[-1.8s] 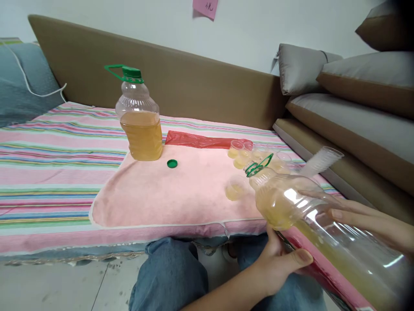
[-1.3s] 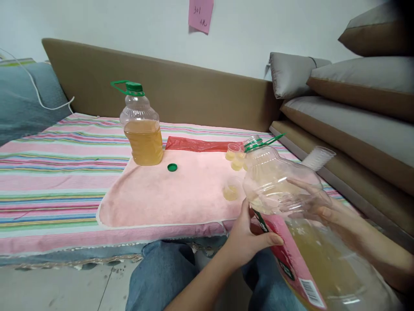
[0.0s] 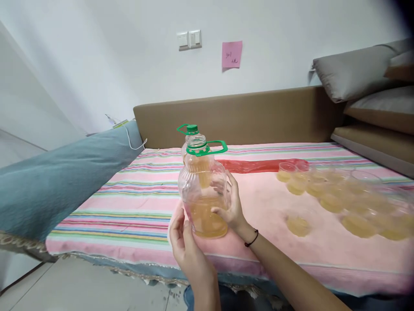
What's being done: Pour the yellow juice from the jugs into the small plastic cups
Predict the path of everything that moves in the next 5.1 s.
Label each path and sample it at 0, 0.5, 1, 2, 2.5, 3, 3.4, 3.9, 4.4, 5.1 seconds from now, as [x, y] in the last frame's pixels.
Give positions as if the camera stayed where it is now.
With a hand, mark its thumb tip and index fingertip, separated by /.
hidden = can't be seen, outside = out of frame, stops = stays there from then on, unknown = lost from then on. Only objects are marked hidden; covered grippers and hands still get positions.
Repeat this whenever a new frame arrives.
small clear plastic cup: [298, 224] [298, 224] [298, 224] [303, 209] [311, 190] stops
left hand: [185, 219]/[181, 213] [190, 222]/[178, 220] [279, 219]/[273, 215] [314, 212]/[299, 201] [323, 195]/[311, 186] [323, 194]/[309, 185] [319, 196]/[298, 181] [314, 206]/[303, 201] [309, 199]/[296, 195] [305, 199]/[290, 193]
right hand: [210, 211]/[226, 172] [205, 212]/[220, 171] [333, 193]/[328, 184] [324, 234]/[323, 238] [334, 245]/[337, 250] [334, 241]/[337, 244] [332, 236]/[341, 241] outside outside outside

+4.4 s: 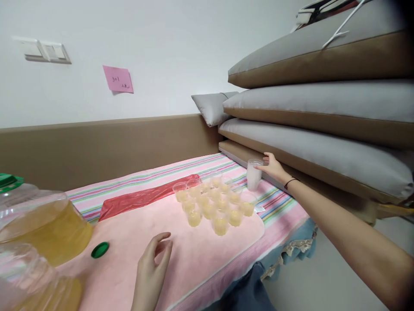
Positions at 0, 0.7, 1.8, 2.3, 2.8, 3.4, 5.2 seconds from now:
uncapped clear juice jug with green handle: [31, 283] [31, 283] [31, 283] [31, 283] [31, 283] outside outside
small clear plastic cup: [255, 168] [256, 167] [194, 218] [185, 258] [184, 261] stops
left hand: [172, 242]/[170, 237] [170, 243]/[167, 236] [150, 257]/[151, 248] [125, 278]/[128, 267] outside/[74, 302] outside outside/[243, 301]
right hand: [253, 167]/[263, 154] [253, 164]/[267, 150] [194, 236]/[201, 189] [181, 271]/[189, 224] [141, 276]/[155, 220] outside/[55, 252] outside/[267, 256]

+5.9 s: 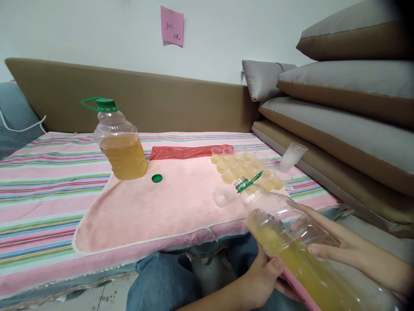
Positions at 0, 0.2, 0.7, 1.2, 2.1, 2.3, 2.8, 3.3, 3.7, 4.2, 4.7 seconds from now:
uncapped clear juice jug with green handle: [309, 251] [310, 249] [307, 245] [304, 242] [303, 240] [302, 240] [301, 239] [300, 238] [299, 237] [298, 237] [295, 237]
left hand: [282, 263]/[291, 244] [281, 259]/[295, 244] [278, 255]/[298, 242] [273, 252]/[298, 243] [272, 251]/[301, 242] [269, 249]/[299, 239] [270, 249]/[298, 238] [268, 248]/[297, 237] stops
right hand: [305, 243]/[286, 201] [303, 239]/[284, 201] [302, 233]/[285, 197] [297, 228]/[281, 195] unknown

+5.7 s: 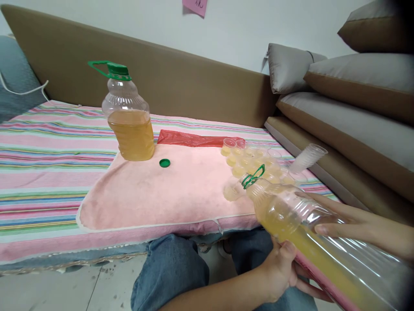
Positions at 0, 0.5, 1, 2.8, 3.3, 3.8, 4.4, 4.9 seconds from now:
uncapped clear juice jug with green handle: [323, 242] [324, 242] [324, 243] [315, 243] [241, 210] [147, 166] [104, 157] [107, 147]
left hand: [287, 248]/[316, 237] [288, 249]/[316, 237] [287, 247]/[312, 235] [280, 235]/[279, 204] [207, 236]/[212, 181] [102, 181]/[122, 168] [81, 184]/[76, 177] [140, 185]/[114, 171]
right hand: [314, 220]/[300, 194] [318, 227]/[298, 194] [316, 222]/[299, 193] [314, 224]/[304, 175] [245, 233]/[262, 165] [148, 192]/[182, 139] [109, 184]/[144, 135] [202, 162]/[204, 148]

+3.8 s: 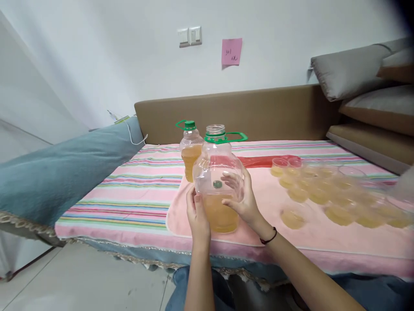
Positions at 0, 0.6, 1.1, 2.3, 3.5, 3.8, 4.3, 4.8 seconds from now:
uncapped clear juice jug with green handle: [219, 183] [194, 182] [187, 177] stops
small clear plastic cup: [294, 217] [294, 217] hidden [317, 209] [316, 203] [316, 203] [312, 202] [312, 202]
left hand: [195, 192]/[199, 184] [181, 194]/[175, 190] [216, 196]/[201, 186] [320, 217]/[311, 202] [327, 213]/[315, 201] [326, 212]/[314, 201] [322, 205]/[312, 204] [311, 191]/[297, 195]
right hand: [222, 202]/[239, 162] [193, 195]/[208, 160] [259, 180]/[258, 168] [329, 221]/[320, 203] [324, 219]/[325, 207] [322, 218]/[326, 208] outside outside

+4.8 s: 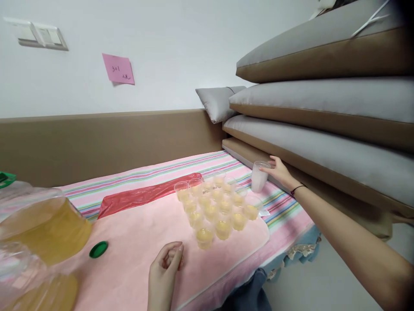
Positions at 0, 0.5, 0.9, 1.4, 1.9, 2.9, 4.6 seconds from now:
uncapped clear juice jug with green handle: [31, 283] [31, 283] [31, 283] [31, 283] [31, 283] [49, 278] outside
small clear plastic cup: [261, 170] [266, 153] [216, 205] [171, 273] stops
left hand: [185, 245]/[184, 246] [179, 245]/[177, 244] [152, 260]/[155, 254] outside/[88, 301] outside outside outside
right hand: [259, 169]/[269, 157] [264, 151]/[279, 136] [221, 205]/[229, 168] [167, 283]/[175, 237] [153, 289]/[163, 237] outside/[40, 254] unknown

